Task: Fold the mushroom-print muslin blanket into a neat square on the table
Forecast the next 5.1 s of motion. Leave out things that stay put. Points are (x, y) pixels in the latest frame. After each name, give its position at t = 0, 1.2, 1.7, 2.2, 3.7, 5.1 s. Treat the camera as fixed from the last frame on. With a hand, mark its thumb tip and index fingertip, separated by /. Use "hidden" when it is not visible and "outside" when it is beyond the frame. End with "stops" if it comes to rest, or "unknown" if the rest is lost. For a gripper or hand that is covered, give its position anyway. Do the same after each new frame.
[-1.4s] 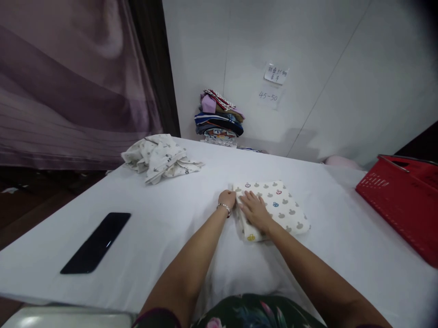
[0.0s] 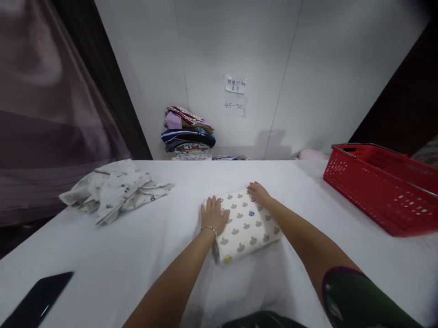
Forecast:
mushroom-print muslin blanket: (246, 223) (238, 221) (238, 226) (243, 232) (242, 238) (244, 239)
right hand: (249, 190)/(246, 189) (271, 212)/(271, 209) (273, 220)/(268, 218) (272, 229)/(267, 234) (283, 264)/(284, 248) (204, 254)/(204, 229)

